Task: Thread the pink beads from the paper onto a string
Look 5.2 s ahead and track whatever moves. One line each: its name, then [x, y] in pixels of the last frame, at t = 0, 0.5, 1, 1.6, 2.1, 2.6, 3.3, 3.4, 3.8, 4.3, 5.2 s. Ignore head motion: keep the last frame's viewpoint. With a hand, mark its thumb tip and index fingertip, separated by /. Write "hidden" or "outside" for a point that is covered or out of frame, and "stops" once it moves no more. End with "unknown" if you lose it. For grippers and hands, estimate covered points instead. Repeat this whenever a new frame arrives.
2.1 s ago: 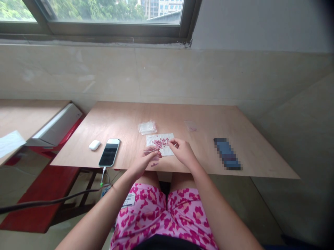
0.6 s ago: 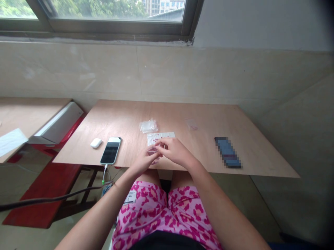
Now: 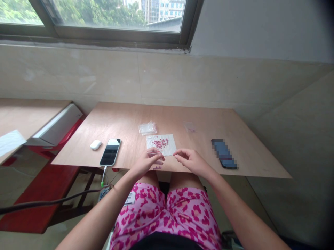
small clear zip bag: [156, 160] [166, 170] [170, 174] [170, 170] [171, 173] [172, 172] [173, 172] [173, 172] [174, 173] [174, 173] [174, 168]
left hand: [163, 154]/[162, 156] [173, 164]/[170, 166] [178, 171]/[176, 173] [175, 170]/[173, 169] [176, 168]/[173, 169] [176, 169]/[173, 169] [176, 170]/[173, 170] [176, 169]/[173, 170] [177, 171]/[174, 172] [177, 170]/[174, 172] [172, 164]/[170, 165]
right hand: [175, 156]/[173, 158] [176, 165]/[173, 166] [176, 170]/[175, 173] [177, 168]/[176, 172] [179, 169]/[179, 172] [179, 170]/[179, 173] [179, 171]/[178, 175] [179, 171]/[178, 175] [179, 172]/[179, 176] [178, 172]/[178, 175] [181, 168]/[182, 172]

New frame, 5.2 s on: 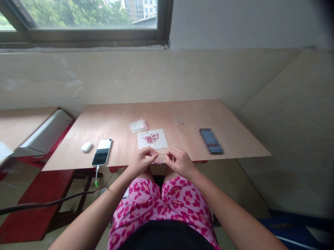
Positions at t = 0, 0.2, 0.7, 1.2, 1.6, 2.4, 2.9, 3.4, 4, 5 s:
small clear zip bag: [161, 158] [160, 158] [160, 155] [159, 156] [159, 160] [177, 114] [179, 121] stops
left hand: [159, 155]/[157, 156] [157, 153]/[155, 154] [155, 151]/[154, 153] [156, 154]/[155, 155] [155, 153]/[155, 155] [145, 143]/[145, 142] [147, 143]/[148, 146] [148, 145]/[149, 147] [148, 146]/[149, 149] [142, 127]/[139, 119]
right hand: [167, 157]/[168, 161] [168, 156]/[169, 160] [168, 155]/[170, 159] [164, 160]/[166, 161] [162, 159]/[169, 167] [181, 115]/[181, 114] [181, 125]/[183, 121] [182, 124]/[181, 121] [181, 122]/[182, 117] [184, 150]/[182, 151]

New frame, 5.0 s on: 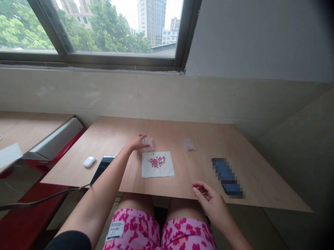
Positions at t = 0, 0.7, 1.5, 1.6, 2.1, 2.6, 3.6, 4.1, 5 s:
small clear zip bag: [148, 143] [152, 149] [157, 194] [159, 200] [151, 188] [146, 178] [141, 171] [141, 171] [136, 169]
left hand: [149, 146]/[146, 137] [158, 153]/[157, 147] [162, 202]/[163, 188] [160, 203]/[163, 193] [157, 207]/[163, 203] [146, 179]/[148, 178] [142, 173]/[143, 171] [143, 173]/[144, 171] [142, 165]/[144, 166]
right hand: [194, 188]/[192, 187] [185, 193]/[182, 195] [160, 200]/[158, 197] [157, 208]/[155, 203] [157, 222]/[156, 214] [170, 174]/[167, 174] [154, 154]/[153, 154] [154, 155]/[152, 156] [153, 156]/[152, 157]

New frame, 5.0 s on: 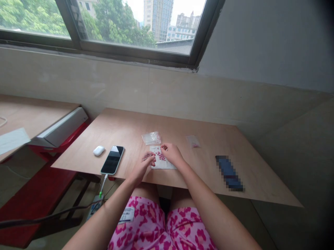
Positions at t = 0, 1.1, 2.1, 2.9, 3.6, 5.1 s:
right hand: [163, 149]/[161, 150] [160, 147]/[158, 147] [157, 146]/[156, 148] [158, 151]/[157, 152] [172, 152]/[171, 154] [174, 161]/[172, 161]

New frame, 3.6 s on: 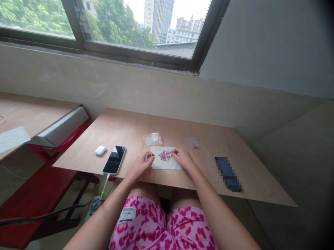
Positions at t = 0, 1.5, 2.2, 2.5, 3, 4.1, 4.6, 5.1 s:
small clear zip bag: [149, 158] [150, 160] [151, 162] [151, 163] [151, 163] [151, 162] [151, 160] [160, 164]
left hand: [154, 157]/[154, 158] [158, 157]/[159, 157] [161, 159]/[162, 157] [162, 162]/[163, 160] [157, 156]/[158, 157] [157, 154]/[157, 155] [154, 151]/[155, 150] [166, 157]/[169, 163]
right hand: [173, 153]/[172, 154] [174, 161]/[173, 162] [158, 154]/[156, 154] [154, 159]/[154, 162] [171, 162]/[171, 162] [174, 156]/[171, 156] [171, 158]/[170, 159] [171, 153]/[168, 155]

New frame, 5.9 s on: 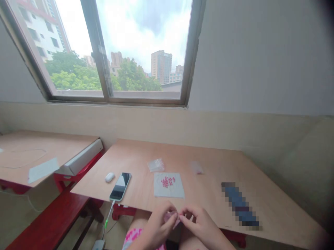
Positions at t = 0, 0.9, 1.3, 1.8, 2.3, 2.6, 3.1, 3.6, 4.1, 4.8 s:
small clear zip bag: [172, 218] [180, 226] [180, 229] [182, 228] [182, 228] [183, 223] [182, 223] [180, 236] [179, 226] [178, 215]
left hand: [178, 215]/[177, 220] [180, 223]/[178, 228] [180, 226]/[177, 231] [180, 221]/[172, 228] [182, 224]/[172, 233] [182, 222]/[172, 232] [177, 222]/[173, 229] [176, 225]/[174, 234] [176, 221]/[170, 226] [173, 201]/[169, 212]
right hand: [179, 217]/[180, 223] [184, 224]/[183, 227] [184, 227]/[182, 230] [184, 217]/[183, 220] [186, 215]/[184, 219] [188, 213]/[186, 217] [189, 211]/[188, 216] [182, 225]/[184, 229] [181, 224]/[186, 230] [180, 220]/[179, 221]

